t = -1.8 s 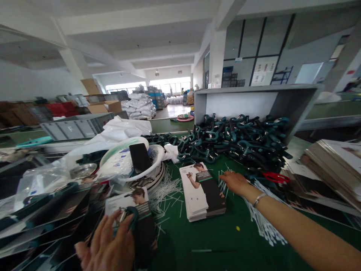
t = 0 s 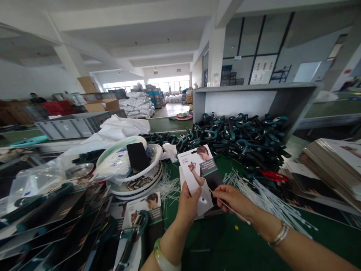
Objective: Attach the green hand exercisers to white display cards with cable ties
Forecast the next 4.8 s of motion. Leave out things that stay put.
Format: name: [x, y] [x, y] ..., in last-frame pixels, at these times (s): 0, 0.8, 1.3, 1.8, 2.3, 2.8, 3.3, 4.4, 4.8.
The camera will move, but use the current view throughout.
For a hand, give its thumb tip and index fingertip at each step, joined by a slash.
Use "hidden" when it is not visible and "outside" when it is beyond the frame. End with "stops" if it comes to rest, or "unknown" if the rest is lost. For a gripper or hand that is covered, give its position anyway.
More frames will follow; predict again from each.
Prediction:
white and black display card: [201, 178] [211, 190] [219, 199] [210, 199] [187, 194] [185, 187] [179, 194] [206, 194] [203, 194]
white cable tie: [232, 210] [229, 204] [217, 197] [206, 191] [196, 186] [192, 182] [188, 188] hidden hidden
right hand: [211, 192]/[215, 197] [206, 184]/[213, 190] [220, 184]/[217, 187] unknown

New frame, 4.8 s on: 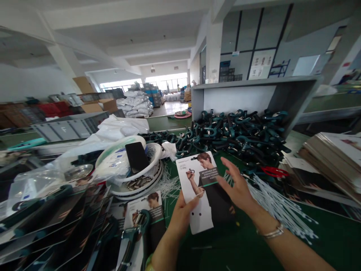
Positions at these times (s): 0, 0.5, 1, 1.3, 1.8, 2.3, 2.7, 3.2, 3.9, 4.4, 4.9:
white and black display card: [204, 191] [203, 190] [197, 184] [200, 188] [200, 189] [201, 188] [200, 187] [200, 189] [197, 185] [197, 182] [207, 194]
white cable tie: hidden hidden hidden hidden [242, 175] [240, 169] [258, 156] [211, 197] [215, 182] [202, 169] [215, 177]
left hand: [200, 198]/[195, 182] [197, 193]/[192, 181] [189, 188]/[181, 176] [191, 195]/[185, 182] [192, 196]/[184, 185] [194, 201]/[186, 189] [192, 197]/[186, 188] [196, 203]/[188, 189] [190, 199]/[185, 190] [188, 192]/[191, 192] [198, 198]/[195, 194]
right hand: [217, 176]/[212, 163] [215, 165]/[212, 158] [243, 185]/[244, 183] [231, 175]/[236, 179] [242, 173]/[241, 177] [237, 164]/[238, 165] [260, 150]/[262, 150] [211, 176]/[214, 177] [208, 196]/[209, 200] [201, 197]/[199, 198] [206, 204]/[202, 201]

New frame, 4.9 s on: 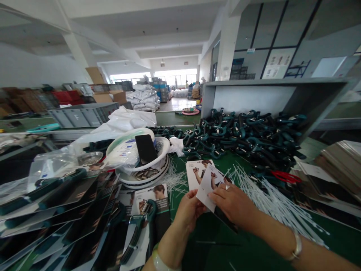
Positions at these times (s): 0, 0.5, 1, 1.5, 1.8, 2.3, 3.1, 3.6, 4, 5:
white and black display card: [215, 192] [218, 184] [227, 179] [226, 180] [217, 183] [210, 185] [211, 187] [211, 188] [213, 189] [211, 192]
green hand exerciser: hidden hidden hidden hidden hidden hidden hidden [207, 144] [209, 166] [210, 181]
white cable tie: [225, 176] hidden hidden hidden hidden hidden [211, 201] hidden hidden hidden
left hand: [206, 194]/[202, 191] [209, 181]/[207, 181] [224, 176]/[223, 180] [224, 175]/[222, 181] [213, 175]/[209, 174] [199, 186]/[202, 187] [200, 192]/[200, 187] [193, 188]/[199, 186] [203, 198]/[201, 187] [209, 171]/[210, 168]
right hand: [214, 202]/[209, 198] [225, 194]/[222, 185] [235, 187]/[231, 180] [234, 190]/[230, 182] [226, 198]/[220, 187] [213, 206]/[205, 198] [201, 156]/[201, 153] [211, 150]/[211, 148] [221, 173]/[215, 171] [214, 184]/[212, 185]

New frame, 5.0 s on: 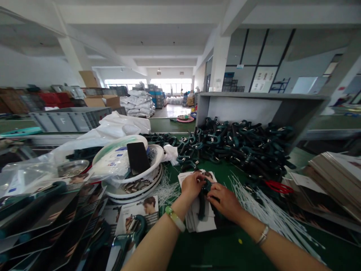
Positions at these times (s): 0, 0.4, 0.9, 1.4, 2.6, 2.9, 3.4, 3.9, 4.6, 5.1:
green hand exerciser: [206, 194] [207, 198] [206, 199] [206, 199] [208, 200] [205, 201] [207, 199] [208, 199] [205, 202] [203, 199]
left hand: [205, 182]/[206, 179] [205, 188]/[208, 189] [204, 189]/[206, 189] [205, 190]/[207, 190] [208, 188]/[209, 189] [203, 173]/[205, 174] [203, 190]/[206, 188] [209, 196]/[207, 190] [188, 205]/[182, 201] [193, 211]/[199, 207]
right hand: [210, 197]/[208, 199] [209, 187]/[210, 190] [207, 189]/[208, 196] [207, 189]/[208, 196] [207, 191]/[204, 190] [204, 188]/[201, 189] [211, 201]/[208, 205] [213, 204]/[212, 210] [214, 220]/[213, 221] [204, 209]/[203, 211]

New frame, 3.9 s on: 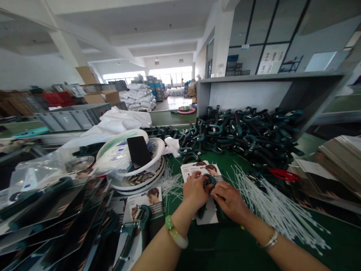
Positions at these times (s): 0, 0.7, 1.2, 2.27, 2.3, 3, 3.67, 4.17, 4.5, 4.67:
red-handled scissors: [283, 175] [283, 175] [283, 175] [283, 175] [283, 175] [283, 175] [283, 175] [283, 175] [283, 175] [275, 172]
white and black display card: [209, 198] [209, 198] [209, 198] [209, 198] [209, 198] [210, 196] [204, 187] [204, 184] [206, 186] [206, 187]
green hand exerciser: [209, 188] [206, 191] [204, 188] [205, 188] [205, 188] [208, 188] [201, 183] [201, 179] [201, 182] [201, 182]
white cable tie: hidden hidden hidden [203, 199] [203, 199] [209, 203] hidden hidden hidden hidden
left hand: [210, 185]/[208, 180] [188, 194]/[183, 191] [194, 200]/[200, 196] [200, 201]/[203, 201] [200, 201]/[203, 201] [207, 206]/[207, 201] [189, 196]/[186, 197] [194, 189]/[190, 191] stops
right hand: [214, 193]/[213, 199] [215, 208]/[214, 209] [205, 198]/[204, 200] [205, 202]/[202, 201] [206, 202]/[202, 202] [223, 192]/[217, 194] [201, 199]/[198, 203] [204, 198]/[200, 201] [244, 174]/[241, 172] [279, 172]/[278, 172]

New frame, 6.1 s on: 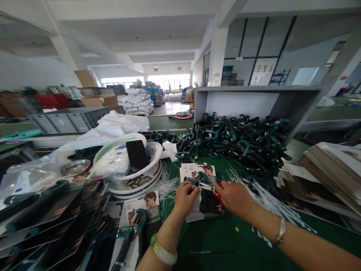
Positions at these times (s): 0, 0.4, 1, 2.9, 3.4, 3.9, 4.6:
red-handled scissors: [214, 191] [210, 189] [217, 196] [262, 174] [269, 173] stops
white and black display card: [202, 190] [202, 190] [202, 190] hidden [128, 230] stops
green hand exerciser: [200, 184] [200, 184] [200, 184] hidden [119, 235] [120, 232] [120, 232]
white and black display card: [184, 181] [184, 181] [184, 181] [184, 181] [184, 181] [201, 185] [211, 193]
white cable tie: hidden hidden hidden hidden hidden [260, 171] [244, 202]
left hand: [197, 189]/[198, 193] [198, 189]/[199, 193] [185, 182]/[184, 182] unknown
right hand: [222, 192]/[214, 185] [216, 190]/[209, 184] [216, 201]/[217, 195] [264, 171]/[261, 173] [263, 192]/[263, 197] [266, 178]/[263, 184] [234, 185]/[233, 193]

